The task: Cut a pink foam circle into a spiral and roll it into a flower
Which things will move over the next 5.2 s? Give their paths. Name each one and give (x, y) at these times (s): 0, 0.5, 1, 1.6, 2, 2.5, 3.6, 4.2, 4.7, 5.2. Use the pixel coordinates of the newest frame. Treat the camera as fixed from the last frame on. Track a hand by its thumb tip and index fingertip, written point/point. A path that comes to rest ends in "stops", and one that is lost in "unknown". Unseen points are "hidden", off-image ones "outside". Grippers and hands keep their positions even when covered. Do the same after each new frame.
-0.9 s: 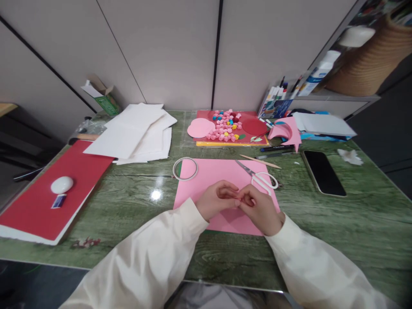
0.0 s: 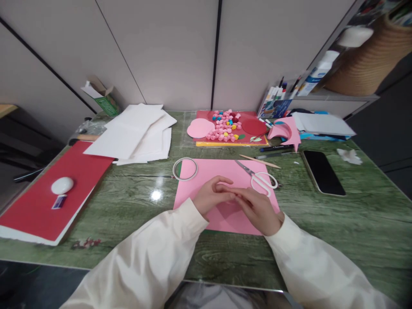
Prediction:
right hand: (237, 198)/(226, 190) (235, 200)/(238, 201) (236, 199)/(237, 198) (237, 198)/(231, 194) (235, 199)/(238, 200) (236, 200)/(228, 193) (236, 199)/(234, 196) stops

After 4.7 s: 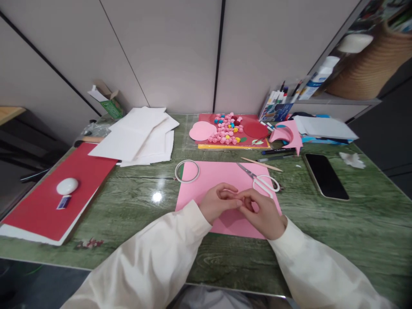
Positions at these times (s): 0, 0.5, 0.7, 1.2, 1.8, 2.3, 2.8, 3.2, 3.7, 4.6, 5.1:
left hand: (244, 204)/(237, 193) (243, 204)/(238, 192) (244, 206)/(239, 194) (239, 199)/(232, 190) (240, 200)/(233, 190) (240, 199)/(232, 189) (237, 197)/(231, 187) (240, 200)/(233, 189) (238, 197)/(231, 187) (238, 199)/(234, 187) (239, 200)/(233, 188)
right hand: (238, 203)/(237, 202) (239, 203)/(237, 200) (239, 204)/(241, 204) (239, 201)/(236, 197) (239, 201)/(235, 197) (238, 201)/(237, 198) (239, 199)/(229, 193) (239, 199)/(236, 197) (238, 201)/(235, 196) (236, 201)/(235, 198) (237, 203)/(238, 200)

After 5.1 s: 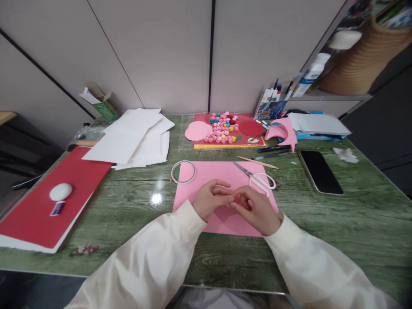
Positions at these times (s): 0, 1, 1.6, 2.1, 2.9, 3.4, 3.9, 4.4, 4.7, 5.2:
pink foam spiral flower: (234, 200) (232, 202) (234, 201) (229, 204) (234, 200) (233, 200) (228, 202) (234, 200) (233, 200) (227, 209)
right hand: (233, 202)/(234, 199) (232, 201)/(232, 199) (235, 204)/(237, 204) (231, 206)/(227, 202) (234, 203)/(235, 202) (235, 202)/(232, 198) (232, 203)/(226, 200) (235, 203)/(235, 201) (233, 203)/(232, 199) (231, 207)/(223, 201)

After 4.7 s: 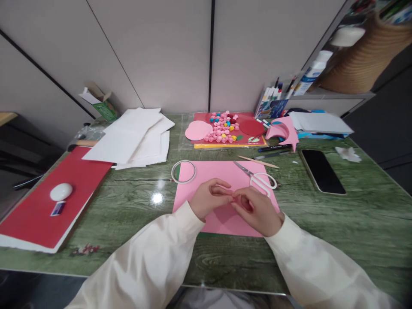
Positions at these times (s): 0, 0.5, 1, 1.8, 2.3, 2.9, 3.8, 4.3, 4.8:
pink foam spiral flower: (234, 200) (227, 209) (234, 200) (228, 212) (234, 204) (226, 216) (228, 206) (232, 201) (231, 203)
left hand: (234, 199)/(230, 188) (231, 206)/(231, 194) (236, 200)/(233, 190) (230, 210)/(232, 196) (235, 203)/(233, 190) (231, 222)/(235, 204) (232, 202)/(230, 190) (234, 199)/(231, 189) (233, 205)/(232, 191)
right hand: (233, 203)/(233, 198) (231, 206)/(223, 201) (233, 202)/(232, 198) (230, 211)/(223, 207) (232, 202)/(231, 199) (228, 223)/(227, 218) (232, 203)/(229, 199) (233, 201)/(232, 199) (231, 204)/(230, 201)

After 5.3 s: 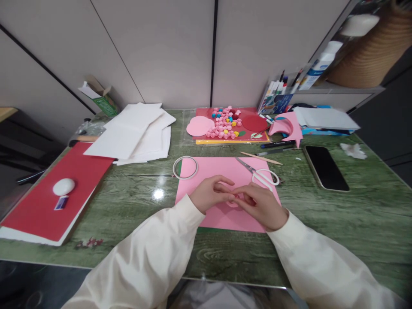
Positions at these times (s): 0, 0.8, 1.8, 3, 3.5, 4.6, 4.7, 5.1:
pink foam spiral flower: (233, 201) (230, 210) (232, 208) (232, 207) (236, 202) (233, 204) (235, 201) (238, 198)
left hand: (236, 199)/(234, 186) (234, 211)/(236, 195) (235, 206)/(236, 191) (236, 208)/(236, 192) (238, 201)/(236, 188) (236, 204)/(235, 191) (238, 202)/(235, 190) (239, 202)/(235, 188)
right hand: (235, 199)/(232, 196) (232, 210)/(227, 206) (233, 206)/(228, 201) (233, 209)/(230, 204) (233, 203)/(235, 199) (234, 203)/(232, 202) (235, 201)/(235, 200) (236, 201)/(237, 197)

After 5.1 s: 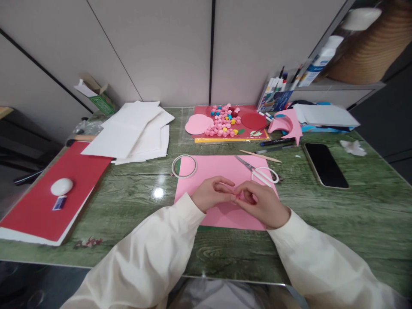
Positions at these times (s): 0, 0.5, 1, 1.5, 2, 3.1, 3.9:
pink foam spiral flower: (238, 197) (231, 205) (237, 195) (235, 199) (235, 198) (233, 209) (238, 196)
left hand: (238, 200)/(235, 186) (235, 209)/(237, 193) (238, 197)/(234, 184) (235, 200)/(232, 186) (236, 200)/(233, 187) (236, 214)/(237, 198) (239, 200)/(234, 187)
right hand: (235, 199)/(236, 195) (234, 204)/(228, 203) (238, 197)/(237, 196) (236, 200)/(233, 197) (236, 200)/(233, 198) (237, 211)/(230, 209) (240, 201)/(237, 198)

